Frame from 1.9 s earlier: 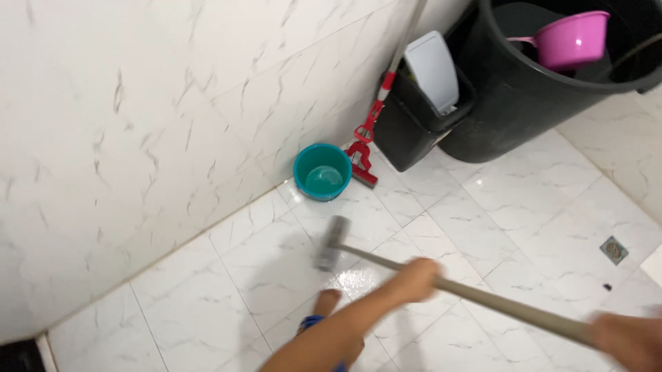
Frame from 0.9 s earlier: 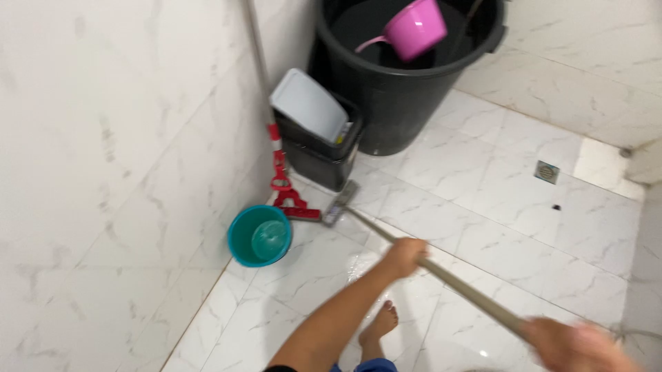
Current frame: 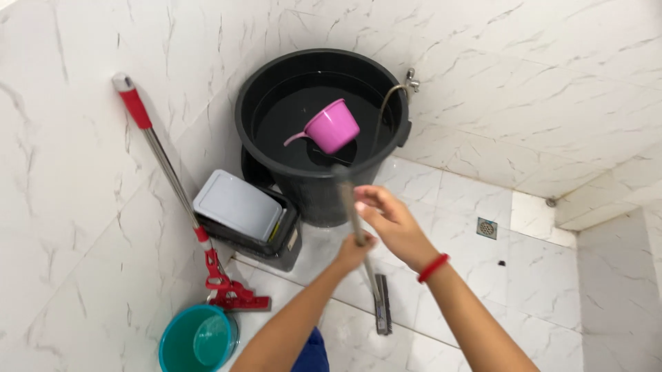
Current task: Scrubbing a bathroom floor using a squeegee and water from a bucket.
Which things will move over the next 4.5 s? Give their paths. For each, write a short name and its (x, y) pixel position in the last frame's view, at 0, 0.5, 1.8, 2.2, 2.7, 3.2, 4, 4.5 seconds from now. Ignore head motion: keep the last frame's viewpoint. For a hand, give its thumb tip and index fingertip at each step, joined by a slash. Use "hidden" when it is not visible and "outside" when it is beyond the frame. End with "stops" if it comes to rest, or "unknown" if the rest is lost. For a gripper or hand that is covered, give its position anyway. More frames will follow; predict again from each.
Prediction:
long-handled grey floor squeegee: (362, 248) (304, 195) (320, 200) (401, 230) outside outside outside outside
pink plastic water dipper: (331, 127) (331, 127) (360, 130) (452, 236) outside outside outside outside
left hand: (376, 243)/(374, 246) (317, 194)/(318, 196) (343, 206)/(344, 207) (412, 233)/(410, 236) outside outside outside outside
right hand: (363, 207)/(358, 195) (308, 156)/(309, 159) (360, 153)/(363, 160) (438, 271)/(442, 284) outside outside outside outside

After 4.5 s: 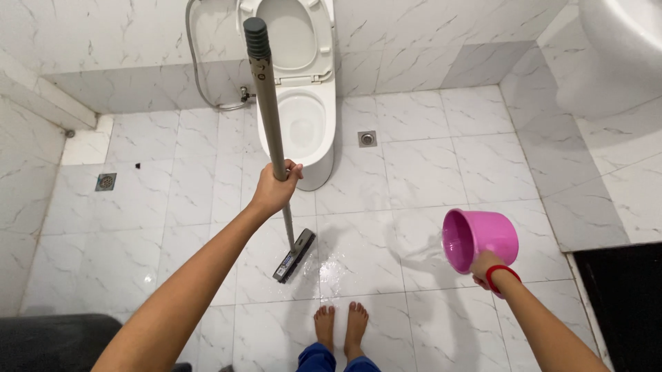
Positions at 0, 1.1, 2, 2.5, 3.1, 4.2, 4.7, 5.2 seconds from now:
long-handled grey floor squeegee: (277, 160) (100, 226) outside outside outside outside outside outside
pink plastic water dipper: (480, 241) (306, 159) outside outside outside (101, 300) (7, 268) outside
left hand: (303, 166)/(300, 182) (128, 215)/(136, 229) outside outside outside outside outside outside
right hand: (474, 266)/(473, 268) (328, 193)/(328, 184) outside outside outside (110, 278)/(107, 272) (24, 241)/(33, 235) outside

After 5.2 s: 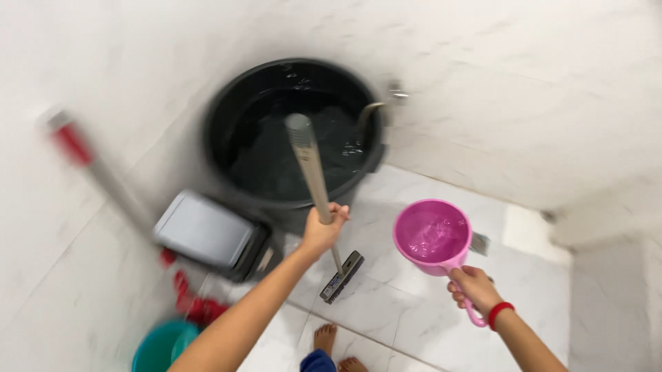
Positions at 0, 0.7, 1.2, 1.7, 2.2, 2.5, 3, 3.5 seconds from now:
long-handled grey floor squeegee: (323, 209) (537, 359) outside (479, 362) (372, 224) (332, 202) outside hidden
pink plastic water dipper: (433, 237) outside outside outside (456, 213) (322, 122) (284, 158) hidden
left hand: (347, 209)/(347, 221) outside outside outside (389, 242)/(381, 250) (352, 216)/(346, 222) outside outside
right hand: (451, 273)/(449, 278) outside outside outside (438, 259)/(442, 247) (357, 150)/(360, 143) outside unknown

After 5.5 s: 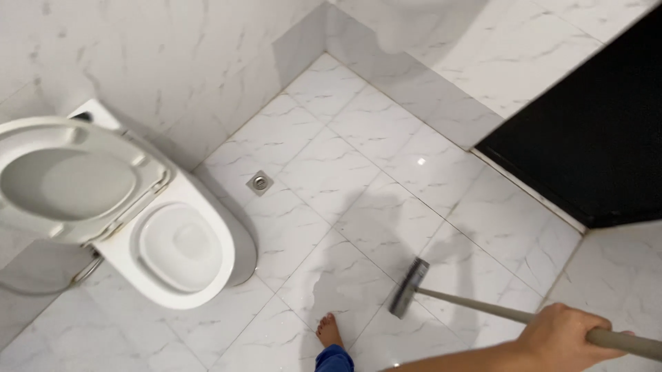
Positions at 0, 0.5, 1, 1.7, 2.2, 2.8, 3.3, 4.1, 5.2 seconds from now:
long-handled grey floor squeegee: (507, 313) outside outside (453, 309) (409, 276) outside (614, 255) (394, 159) (351, 56)
left hand: (625, 353)/(589, 365) outside outside (421, 297)/(418, 292) (391, 275)/(388, 271) outside (556, 261)/(547, 257) (378, 177)/(373, 180) (340, 62)/(337, 64)

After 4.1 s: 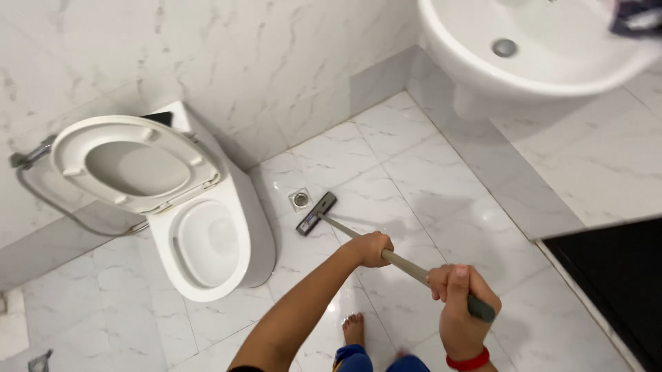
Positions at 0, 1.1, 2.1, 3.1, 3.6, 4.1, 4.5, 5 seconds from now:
long-handled grey floor squeegee: (395, 259) (420, 180) (394, 185) outside outside outside outside outside
left hand: (387, 259)/(380, 260) (388, 129)/(384, 131) (360, 173)/(354, 178) outside outside outside outside outside

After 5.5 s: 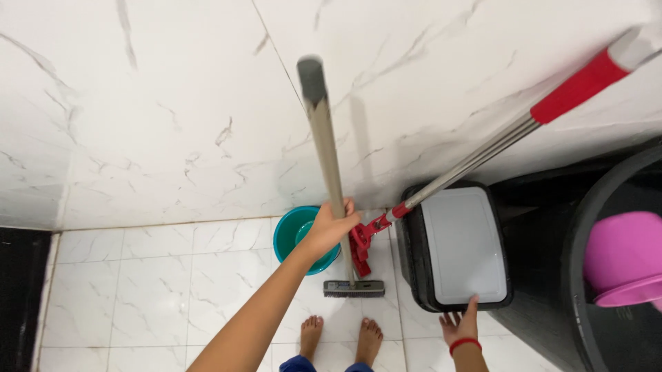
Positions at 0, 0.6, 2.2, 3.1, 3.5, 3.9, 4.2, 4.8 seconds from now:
long-handled grey floor squeegee: (335, 196) (306, 157) (306, 157) hidden hidden hidden hidden hidden
black trash bin with grey lid: (456, 247) (459, 251) outside outside outside outside outside outside
left hand: (358, 217)/(341, 221) (393, 283)/(395, 268) (454, 285)/(438, 290) outside outside outside outside outside
right hand: (477, 299)/(466, 312) (492, 317)/(477, 325) unknown

